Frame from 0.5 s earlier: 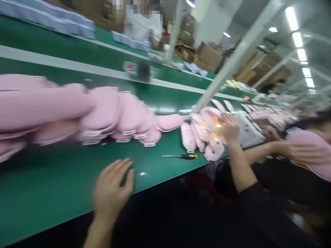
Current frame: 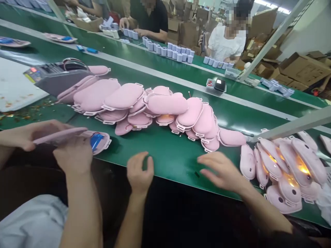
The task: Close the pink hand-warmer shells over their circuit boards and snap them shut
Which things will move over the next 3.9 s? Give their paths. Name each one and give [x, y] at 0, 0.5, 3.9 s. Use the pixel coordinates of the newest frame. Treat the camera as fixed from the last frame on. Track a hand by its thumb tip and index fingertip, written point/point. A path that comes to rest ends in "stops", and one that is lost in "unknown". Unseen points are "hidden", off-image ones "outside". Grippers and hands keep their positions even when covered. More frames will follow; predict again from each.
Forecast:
left hand: [149, 158]/[148, 153] [149, 205]/[146, 195] [195, 183]/[192, 167]
right hand: [203, 168]/[196, 161] [171, 232]/[168, 221] [202, 176]/[196, 169]

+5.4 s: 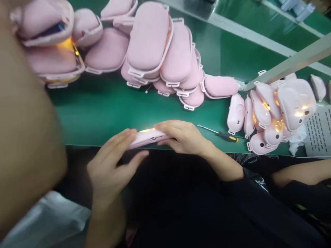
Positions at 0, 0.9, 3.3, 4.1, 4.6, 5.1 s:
pink hand warmer with orange light: [149, 137] [187, 137] hidden hidden hidden hidden
pink hand-warmer shell: [221, 86] [221, 86] hidden [110, 17] hidden hidden
right hand: [156, 143]/[151, 132] [202, 140]/[194, 130] unknown

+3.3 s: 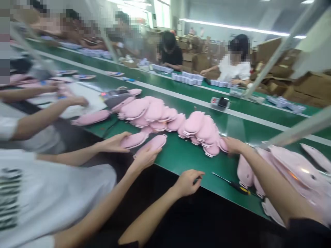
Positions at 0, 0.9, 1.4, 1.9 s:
left hand: [203, 182]/[203, 176] [202, 184]/[202, 181] [205, 184]/[204, 182] [206, 184]/[200, 186]

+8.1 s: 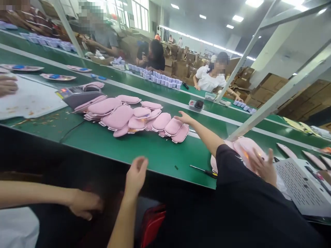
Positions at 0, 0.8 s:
left hand: [145, 153]/[143, 152] [172, 130]/[160, 129]

